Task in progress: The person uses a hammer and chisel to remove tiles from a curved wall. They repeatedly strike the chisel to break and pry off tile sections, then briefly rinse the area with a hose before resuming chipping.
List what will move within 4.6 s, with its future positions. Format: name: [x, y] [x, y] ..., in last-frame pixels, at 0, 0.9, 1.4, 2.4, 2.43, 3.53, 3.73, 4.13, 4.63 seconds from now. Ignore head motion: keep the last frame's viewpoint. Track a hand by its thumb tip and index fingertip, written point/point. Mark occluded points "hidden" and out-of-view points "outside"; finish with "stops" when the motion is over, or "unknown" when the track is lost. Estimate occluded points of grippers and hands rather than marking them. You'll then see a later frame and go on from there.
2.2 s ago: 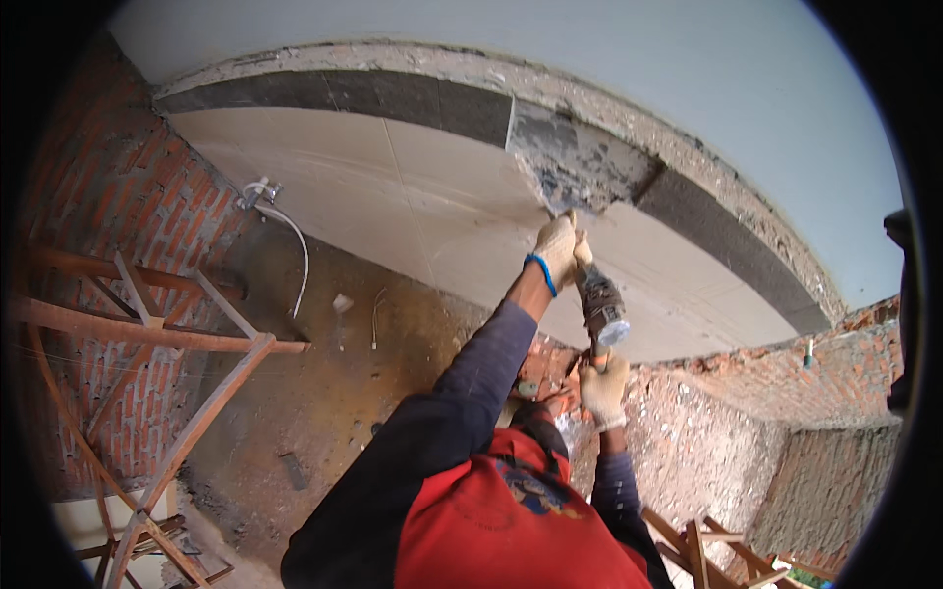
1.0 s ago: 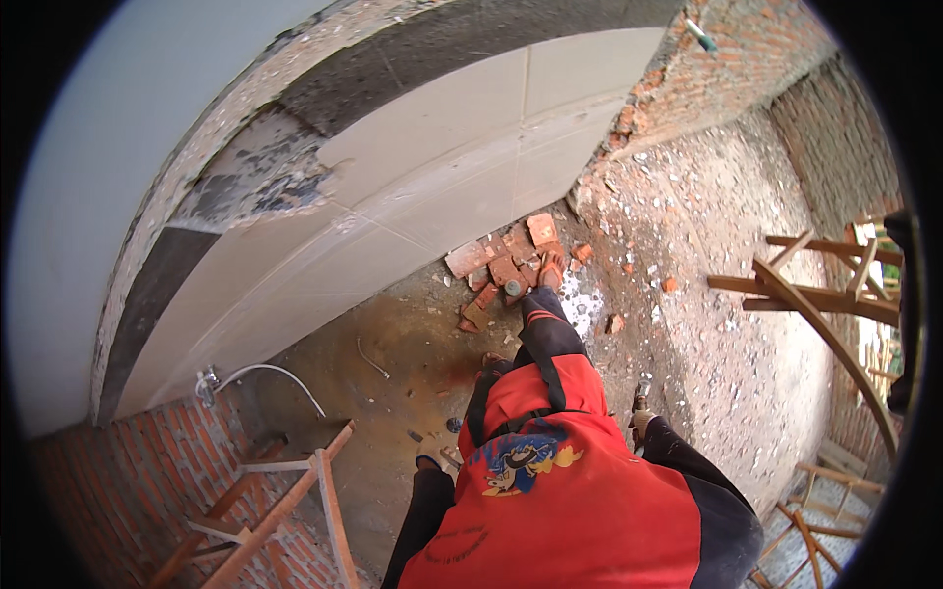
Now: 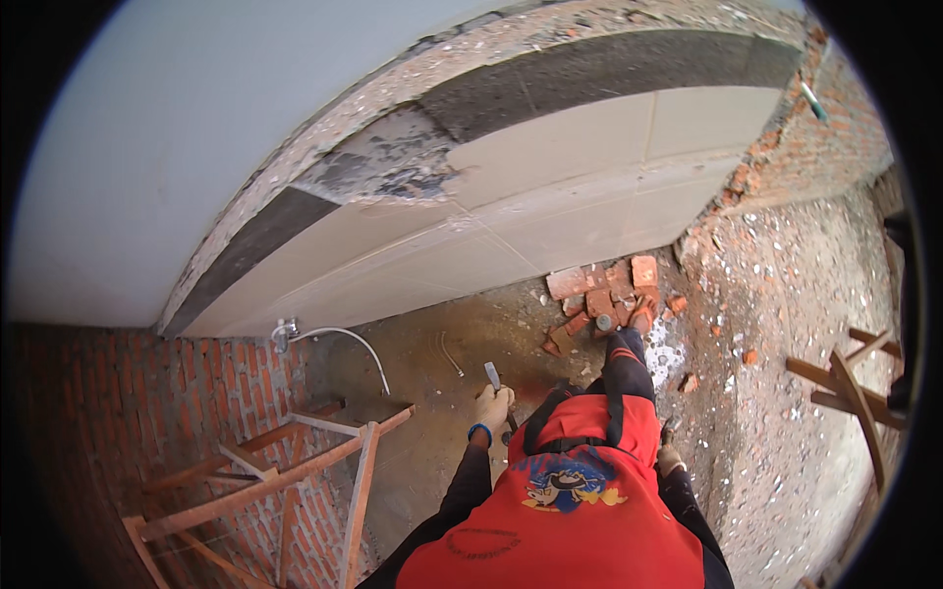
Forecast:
short-handled sledgehammer: [665, 434] [679, 389] [687, 353] [648, 252] [672, 273] [558, 237] [644, 271] [529, 256] [543, 238]
steel chisel: [498, 392] [465, 240] [462, 226] [464, 213] [461, 215] [462, 212] [461, 215] [460, 210] [463, 205]
left hand: [503, 389]/[506, 390] [448, 226]/[466, 218] [440, 203]/[454, 214] [456, 198]/[451, 193] [455, 199]/[452, 194] [459, 196]/[456, 198] [455, 194]/[451, 194] [452, 188]/[449, 188] [463, 189]/[458, 186]
right hand: [657, 445]/[656, 449] [664, 427]/[665, 427] [685, 394]/[686, 392] [610, 306]/[624, 279] [611, 310]/[623, 283] [580, 294]/[580, 286] [593, 307]/[589, 293] [567, 307]/[566, 308] [578, 297]/[575, 291]

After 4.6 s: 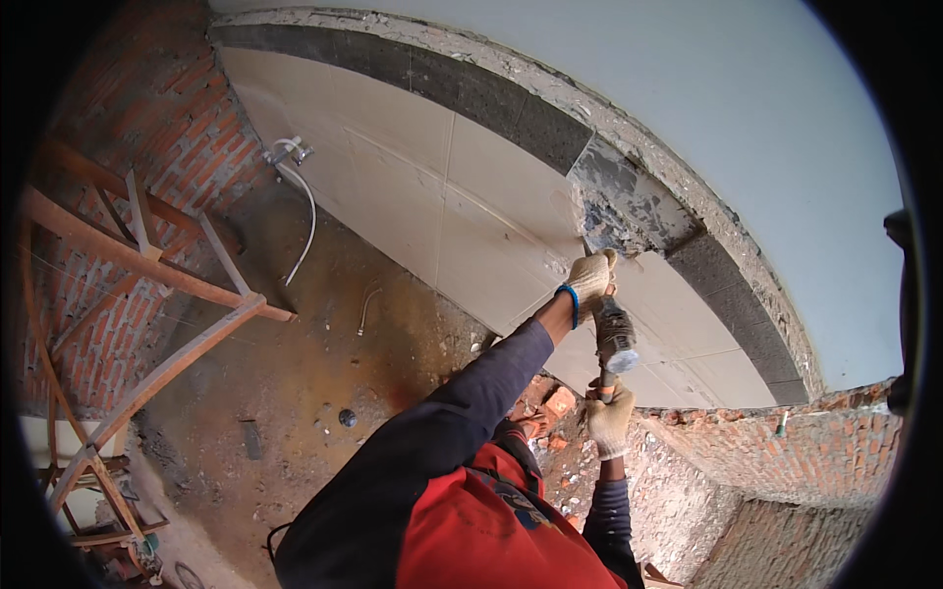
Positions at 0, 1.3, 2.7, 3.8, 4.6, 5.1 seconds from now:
short-handled sledgehammer: [613, 342] [658, 453] [604, 351] [591, 356] [633, 386] [609, 382]
right hand: [594, 394]/[597, 389] [601, 418]/[615, 404] [587, 393]/[587, 389] [585, 389]/[588, 390] [598, 408]/[608, 401] [590, 399]/[593, 395]

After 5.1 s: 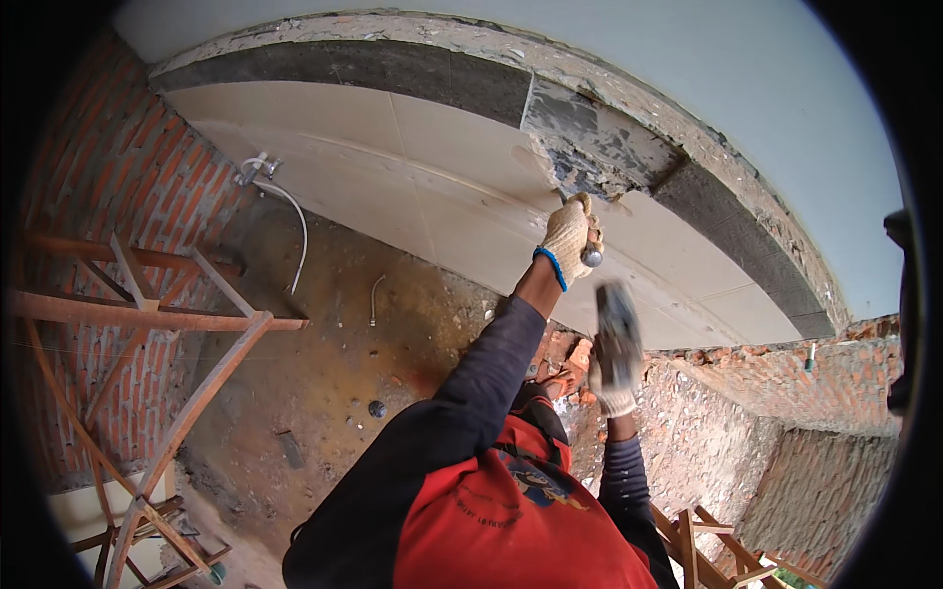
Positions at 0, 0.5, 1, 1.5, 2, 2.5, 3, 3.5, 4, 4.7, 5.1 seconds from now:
short-handled sledgehammer: [616, 339] [639, 418] [651, 451] [671, 479] [693, 465] [698, 422] [649, 321] [629, 284] [604, 371] hidden hidden
steel chisel: [579, 227] [577, 227] [580, 225] [582, 224] [585, 224] [586, 220] [588, 220] [586, 222] [525, 274] [411, 413] [438, 401]
left hand: [583, 204]/[586, 210] [583, 204]/[584, 208] [585, 203]/[587, 206] [588, 207]/[589, 202] [589, 203]/[591, 202] [589, 199]/[592, 198] [590, 196]/[590, 198] [588, 199]/[594, 199] [529, 249]/[530, 266] [428, 421]/[421, 427] [447, 407]/[448, 419]
right hand: [598, 359]/[600, 355] [595, 356]/[599, 352] [598, 357]/[605, 347] [614, 368]/[618, 361] [630, 384]/[642, 364] [632, 388]/[639, 377] [613, 369]/[622, 358] [607, 352]/[607, 349] [602, 418]/[606, 419] [558, 469]/[555, 473] [572, 454]/[570, 458]

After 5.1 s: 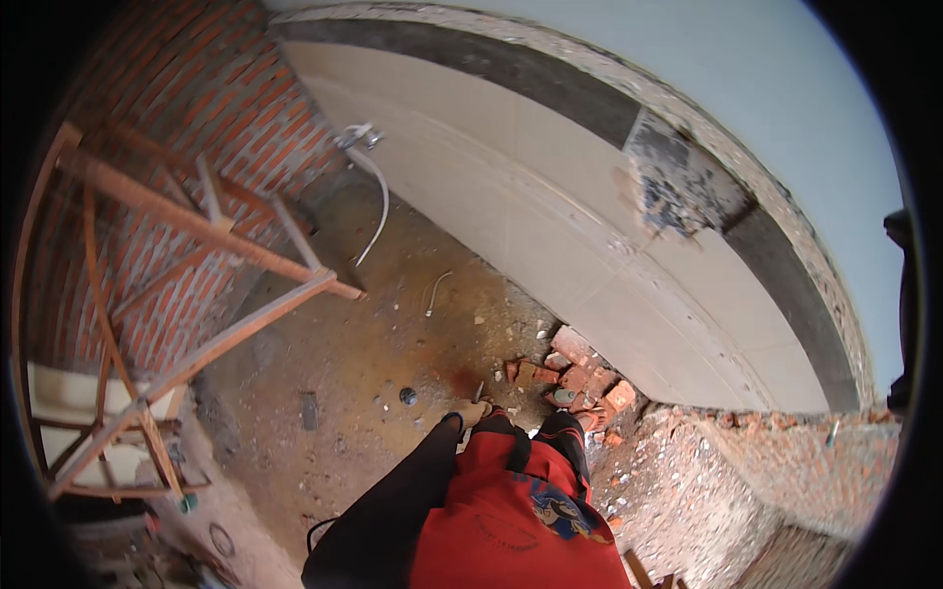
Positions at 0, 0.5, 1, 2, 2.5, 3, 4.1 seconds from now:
short-handled sledgehammer: hidden hidden [600, 415] [363, 421] [313, 423] [326, 394] [318, 371]
steel chisel: [476, 398] [461, 412] [448, 399] [363, 425] [293, 432] hidden hidden
left hand: [482, 406]/[479, 417] [470, 422]/[463, 433] [459, 400]/[461, 413] [352, 415]/[364, 413] [283, 429]/[300, 426] [328, 394]/[332, 398] [325, 367]/[324, 373]
right hand: [588, 483]/[584, 487] [602, 468]/[599, 473] [593, 442]/[594, 448] [378, 445]/[385, 428] [446, 279]/[448, 278] [383, 171]/[384, 178] [383, 148]/[390, 148]

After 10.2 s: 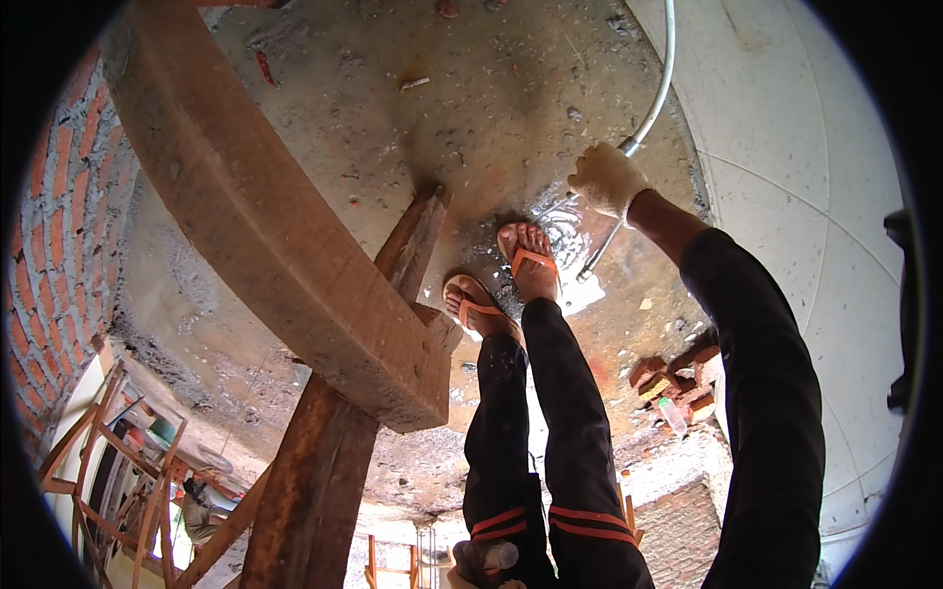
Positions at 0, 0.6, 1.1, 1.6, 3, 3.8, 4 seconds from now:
short-handled sledgehammer: hidden hidden hidden hidden [506, 539] [441, 518] [439, 537]
right hand: [591, 186]/[587, 187] [594, 191]/[592, 190] [592, 190]/[590, 191] [568, 165]/[568, 163] [817, 202]/[809, 169] unknown

